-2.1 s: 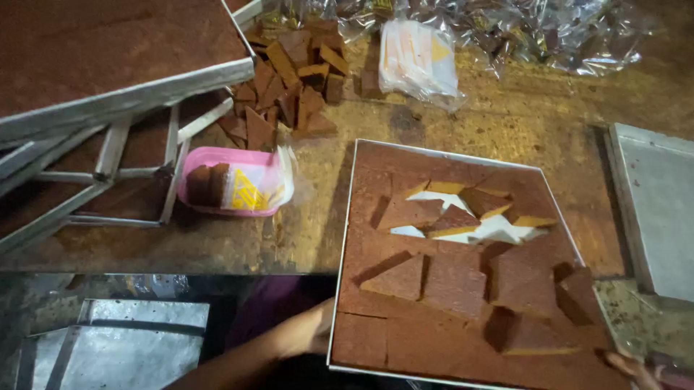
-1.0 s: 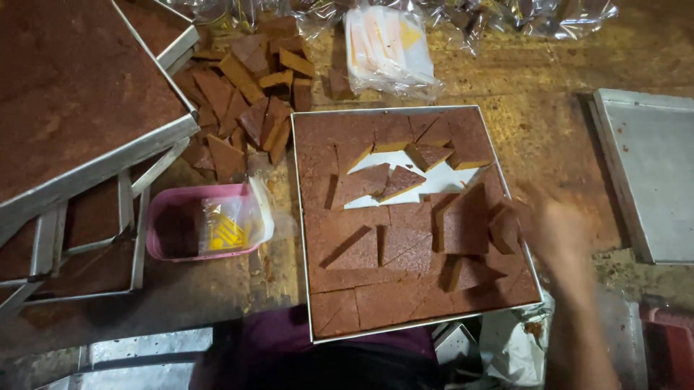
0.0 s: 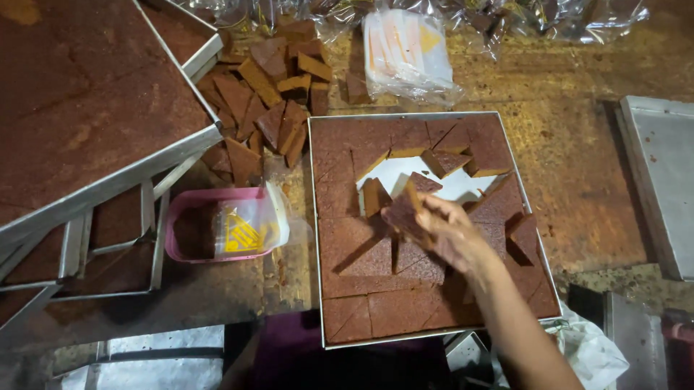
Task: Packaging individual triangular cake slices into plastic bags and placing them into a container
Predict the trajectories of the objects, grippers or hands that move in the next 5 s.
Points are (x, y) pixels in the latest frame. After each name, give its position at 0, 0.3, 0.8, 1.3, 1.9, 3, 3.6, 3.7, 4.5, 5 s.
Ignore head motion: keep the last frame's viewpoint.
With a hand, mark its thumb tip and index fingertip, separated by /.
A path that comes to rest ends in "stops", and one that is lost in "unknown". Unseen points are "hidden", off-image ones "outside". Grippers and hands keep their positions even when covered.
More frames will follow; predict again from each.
triangular brown cake slice: (406, 213) (394, 230) (397, 223) (398, 220) (405, 218) (378, 221) (435, 258) (436, 89) hidden hidden
triangular brown cake slice: (423, 184) (423, 184) (423, 184) (423, 184) (423, 184) (423, 184) (423, 184) (423, 184) (402, 249) (396, 259)
clear plastic bag with yellow label: hidden hidden hidden (235, 215) (240, 215) (370, 222) (420, 260) (427, 93) hidden hidden
clear plastic bag with yellow label: hidden hidden hidden hidden hidden (226, 233) (248, 214) (252, 211) (277, 189) (311, 196)
left hand: outside/(267, 368) (275, 343)/(286, 324) (255, 231)/(250, 209) (283, 211)/(267, 206) (246, 220)/(258, 211) (381, 271)/(403, 236) (237, 187)/(264, 231) (260, 210)/(237, 182) (315, 234)/(329, 202) (323, 221)/(313, 215)
right hand: (416, 219)/(398, 203) (387, 245)/(393, 218) (386, 236)/(398, 205) (385, 234)/(399, 205) (414, 230)/(415, 209) (394, 263)/(396, 252) (436, 266)/(427, 261) (466, 161)/(466, 111) (430, 262)/(417, 224) (423, 264)/(414, 233)

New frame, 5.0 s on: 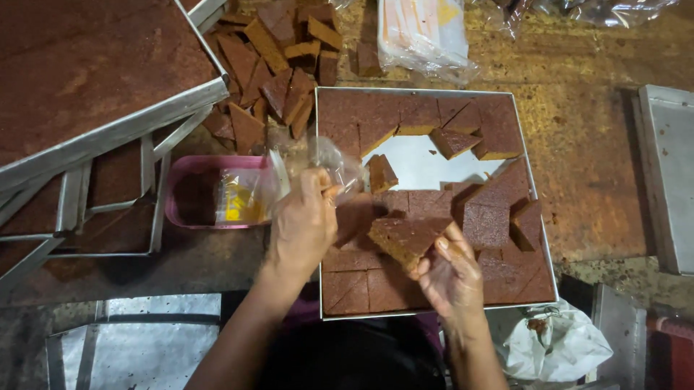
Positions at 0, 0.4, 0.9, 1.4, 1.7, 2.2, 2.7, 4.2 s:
triangular brown cake slice: (407, 239) (414, 231) (414, 227) (412, 199) (411, 193) (404, 208) (388, 205) hidden
triangular brown cake slice: (381, 173) (381, 173) (381, 173) (381, 173) (381, 173) (381, 173) (381, 173) (384, 221)
clear plastic bag with yellow label: (329, 168) (347, 135) (373, 158) (356, 153) (382, 173) (383, 185) (398, 211) hidden
clear plastic bag with yellow label: (243, 197) (243, 197) (243, 197) (243, 197) (243, 197) (243, 197) (243, 197) (301, 170)
left hand: (338, 195)/(329, 188) (330, 186)/(336, 177) (369, 237)/(390, 196) (407, 224)/(429, 185) (416, 244)/(418, 239) (410, 268)/(446, 228) (403, 264)/(427, 256) (337, 234)/(349, 171)
right hand: (437, 246)/(429, 214) (411, 251)/(417, 225) (408, 241)/(422, 212) (416, 232)/(416, 216) (401, 266)/(414, 242) (403, 268)/(413, 245) (391, 255)/(385, 241) (393, 229)/(402, 213)

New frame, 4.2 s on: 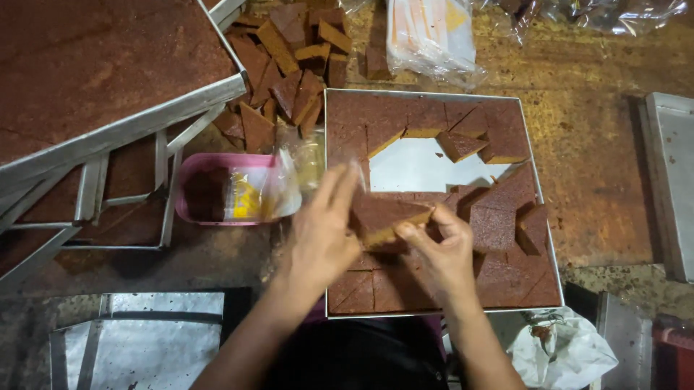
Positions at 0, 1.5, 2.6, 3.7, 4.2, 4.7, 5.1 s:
square metal tray of cut cake: (435, 200) (426, 209) (397, 190) stops
triangular brown cake slice: (375, 236) (375, 236) (337, 217) (396, 239) (387, 199) (395, 212) (398, 234)
clear plastic bag with yellow label: (252, 195) hidden hidden (314, 167) (373, 188) (376, 205) (396, 226)
left hand: (343, 232)/(356, 170) (299, 181)/(289, 163) (277, 177)/(278, 171) (348, 233)/(362, 192) (396, 248)/(419, 208) (398, 281)/(434, 234) (401, 255)/(418, 244)
right hand: (399, 228)/(408, 213) (527, 170)/(530, 166) (358, 204)/(356, 191) (415, 247)/(422, 220) (399, 230)/(406, 231) (388, 254)/(399, 232) (411, 271)/(407, 254)

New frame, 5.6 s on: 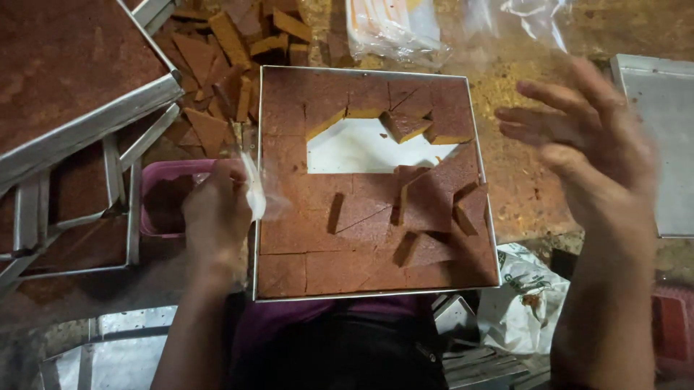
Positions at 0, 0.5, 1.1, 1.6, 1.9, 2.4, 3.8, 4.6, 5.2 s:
triangular brown cake slice: (472, 208) (470, 206) (475, 202) (389, 240) (373, 188) (393, 230) hidden hidden hidden
triangular brown cake slice: (427, 250) (427, 250) (427, 250) hidden hidden hidden (425, 223) (390, 223) (366, 187)
clear plastic bag with yellow label: hidden hidden (230, 190) (317, 183) (347, 190) (375, 221) hidden hidden hidden
clear plastic bag with yellow label: hidden hidden hidden (217, 201) (217, 201) (217, 201) (211, 190) (334, 191) (363, 191)
left hand: (239, 184)/(242, 178) (246, 191)/(239, 183) (231, 194)/(237, 187) (346, 239)/(362, 182) (384, 238)/(395, 195) (390, 233)/(403, 212) (255, 195)/(258, 169) (356, 241)/(372, 183) (385, 238)/(404, 207)
right hand: (542, 150)/(568, 62) (454, 221)/(467, 198) (468, 223)/(479, 206) (394, 263)/(395, 221) (386, 226)/(394, 222) (418, 251)/(393, 250) (423, 234)/(418, 207) (395, 237)/(395, 210) (386, 236)/(386, 235)

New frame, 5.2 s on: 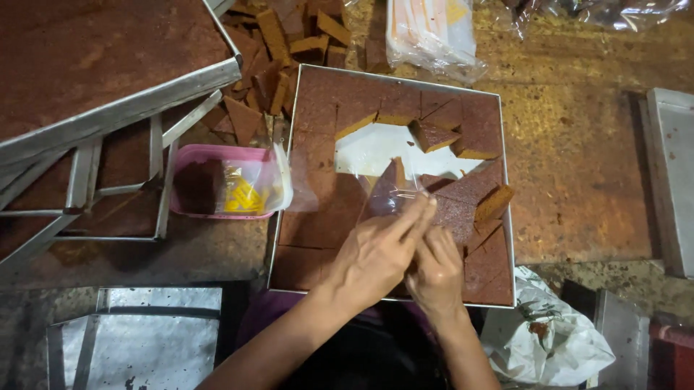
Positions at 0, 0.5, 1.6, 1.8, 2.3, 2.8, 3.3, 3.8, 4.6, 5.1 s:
triangular brown cake slice: (393, 192) (459, 272) hidden hidden hidden hidden hidden hidden hidden hidden
triangular brown cake slice: (493, 205) (493, 205) (474, 202) (405, 248) (415, 212) (417, 199) (421, 233) (604, 123) hidden hidden
triangular brown cake slice: hidden hidden hidden (481, 179) (481, 179) (481, 179) (481, 179) (481, 179) (488, 181) (492, 208)
clear plastic bag with yellow label: (390, 195) (456, 275) hidden hidden hidden hidden hidden hidden hidden hidden
clear plastic bag with yellow label: (245, 188) hidden (255, 173) (318, 145) (401, 212) (414, 202) (414, 224) (599, 116) hidden hidden
clear plastic bag with yellow label: hidden hidden hidden (243, 187) (243, 187) (243, 187) (243, 187) (246, 182) (251, 173) (251, 173)
left hand: (409, 244)/(431, 215) (282, 149)/(303, 153) (306, 155)/(300, 163) (346, 219)/(358, 182) (422, 267)/(457, 227) (417, 250)/(452, 223) (404, 295)/(466, 279) (288, 175)/(259, 144) (272, 189)/(274, 177) (264, 175)/(265, 173)
right hand: (405, 242)/(406, 242) (469, 278)/(448, 262) (483, 218)/(484, 188) (419, 271)/(401, 219) (414, 243)/(420, 210) (407, 262)/(448, 227) (412, 275)/(413, 263) (658, 190)/(664, 187) (500, 182)/(491, 168) (480, 225)/(494, 195)

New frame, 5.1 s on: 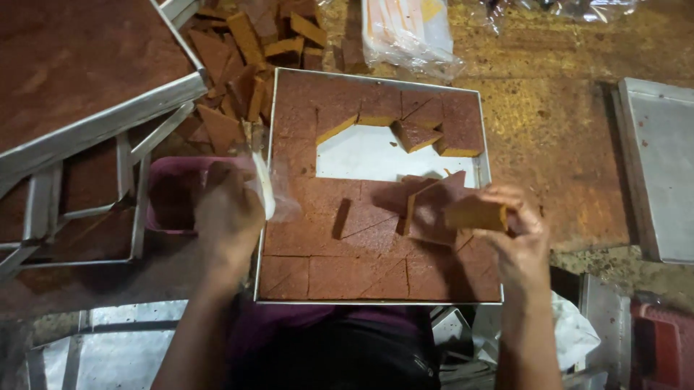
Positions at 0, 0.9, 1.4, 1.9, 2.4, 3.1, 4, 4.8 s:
triangular brown cake slice: (477, 213) (385, 209) hidden hidden hidden hidden hidden hidden
triangular brown cake slice: hidden (470, 197) (470, 197) (491, 195) (382, 236) (384, 231) hidden hidden
clear plastic bag with yellow label: (233, 186) (375, 200) hidden hidden hidden hidden hidden hidden
clear plastic bag with yellow label: hidden (221, 203) (227, 195) (233, 188) (296, 169) (306, 185) hidden hidden
left hand: (247, 188)/(248, 185) (396, 255)/(425, 224) (276, 191)/(256, 163) (251, 182)/(247, 187) (333, 228)/(346, 180) (342, 247)/(355, 174) (270, 193)/(260, 166) (264, 180)/(259, 187)
right hand: (467, 229)/(479, 198) (378, 244)/(376, 231) (517, 178)/(500, 149) (494, 215)/(503, 186) (399, 234)/(391, 224) (390, 245)/(413, 244) (433, 106)/(456, 84) (413, 166)/(424, 145)

